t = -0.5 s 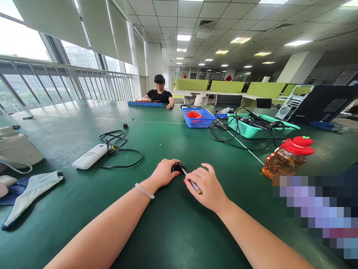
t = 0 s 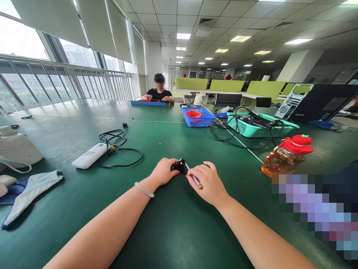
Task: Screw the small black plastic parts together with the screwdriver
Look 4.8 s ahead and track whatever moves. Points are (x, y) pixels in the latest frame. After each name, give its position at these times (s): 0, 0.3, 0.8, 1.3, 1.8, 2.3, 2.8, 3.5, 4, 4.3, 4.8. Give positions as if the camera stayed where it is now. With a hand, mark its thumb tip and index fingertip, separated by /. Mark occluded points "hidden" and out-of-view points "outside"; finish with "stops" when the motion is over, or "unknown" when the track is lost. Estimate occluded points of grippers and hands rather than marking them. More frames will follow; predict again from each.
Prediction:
small silver screwdriver: (195, 178) (194, 177) (195, 176) (199, 173) (201, 174) (196, 178) (197, 182) (198, 175) (202, 166) (201, 167) (200, 169)
left hand: (178, 171)/(179, 163) (179, 171)/(182, 163) (179, 172)/(183, 162) (179, 173)/(183, 165) (180, 174)/(184, 164) (182, 178)/(187, 165) (184, 179)/(188, 167) (183, 174)/(187, 166) (170, 163)/(176, 159) (174, 163)/(175, 165) (180, 171)/(181, 168)
right hand: (190, 175)/(190, 178) (190, 174)/(190, 177) (189, 173)/(191, 177) (193, 167)/(193, 175) (195, 166)/(196, 176) (191, 172)/(192, 181) (190, 177)/(191, 185) (192, 168)/(194, 178) (197, 164)/(196, 167) (196, 165)/(195, 168) (195, 167)/(194, 169)

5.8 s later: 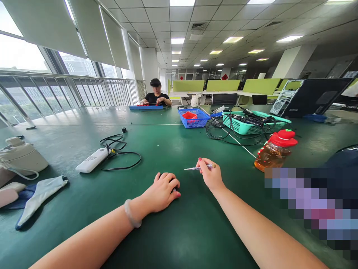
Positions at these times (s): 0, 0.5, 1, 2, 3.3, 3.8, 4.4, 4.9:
small black plastic parts: (174, 191) (131, 190) (83, 190) (84, 190) (85, 193) (87, 195) (89, 197) (91, 197)
left hand: (179, 193)/(179, 190) (103, 192)/(102, 192) (89, 182)/(89, 178) (78, 184)/(88, 180) (84, 197)/(94, 188) unknown

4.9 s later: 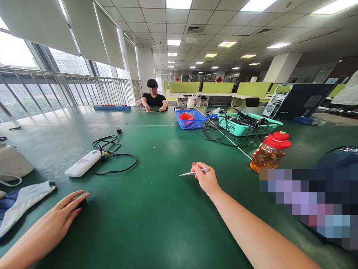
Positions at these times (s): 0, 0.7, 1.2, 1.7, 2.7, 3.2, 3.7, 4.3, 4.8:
small silver screwdriver: (195, 172) (191, 169) (181, 175) (188, 181) (180, 187) (180, 186) (182, 185) stops
small black plastic parts: (82, 203) (162, 176) (173, 168) stops
left hand: (80, 208)/(88, 192) (160, 176)/(167, 173) (170, 170)/(175, 163) (172, 172)/(174, 162) (171, 172)/(175, 164) stops
right hand: (193, 163)/(194, 175) (187, 166)/(187, 173) (178, 176)/(176, 176) (183, 180)/(183, 183) (175, 189)/(176, 189) (178, 184)/(176, 187) (179, 183)/(178, 186) stops

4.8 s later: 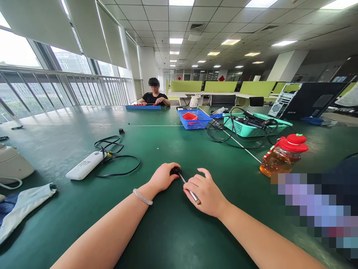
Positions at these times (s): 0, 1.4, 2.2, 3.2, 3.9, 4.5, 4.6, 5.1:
small silver screwdriver: (190, 190) (188, 192) (188, 184) (202, 177) (200, 178) (194, 186) (194, 186) (198, 179)
left hand: (177, 175)/(180, 168) (175, 175)/(180, 168) (176, 176)/(180, 161) (180, 180)/(184, 164) (179, 180)/(183, 167) (180, 183)/(184, 170) (180, 183)/(184, 170) (182, 181)/(185, 172)
right hand: (187, 188)/(186, 191) (185, 191)/(184, 192) (186, 185)/(183, 185) (198, 172)/(197, 179) (195, 173)/(194, 180) (189, 183)/(190, 190) (189, 183)/(190, 190) (193, 175)/(190, 181)

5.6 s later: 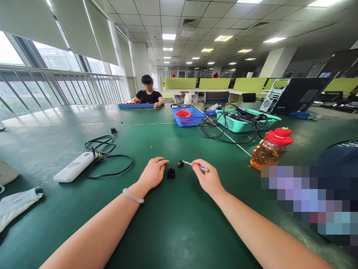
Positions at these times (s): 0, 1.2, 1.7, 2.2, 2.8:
small black plastic parts: (172, 173) (180, 178) (119, 206) (53, 209) (59, 212)
left hand: (164, 165)/(169, 161) (187, 181)/(186, 175) (120, 212)/(125, 207) (47, 198)/(53, 189) (60, 210)/(61, 200)
right hand: (193, 163)/(191, 167) (200, 159)/(197, 169) (198, 160)/(196, 169) (197, 162)/(195, 171) (196, 163)/(194, 171)

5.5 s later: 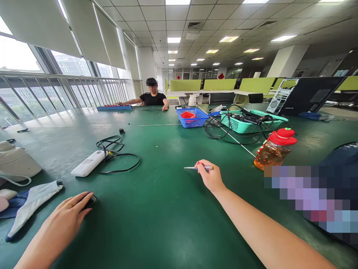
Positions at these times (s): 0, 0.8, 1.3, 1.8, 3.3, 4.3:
small silver screwdriver: (199, 167) (199, 168) (199, 169) (194, 169) (185, 183) (186, 179)
small black plastic parts: hidden (87, 200) (127, 185) (178, 165) stops
right hand: (198, 162)/(197, 171) (198, 163)/(196, 170) (197, 164)/(194, 171) (191, 168)/(190, 171) (181, 183)/(182, 184) (183, 177)/(184, 181)

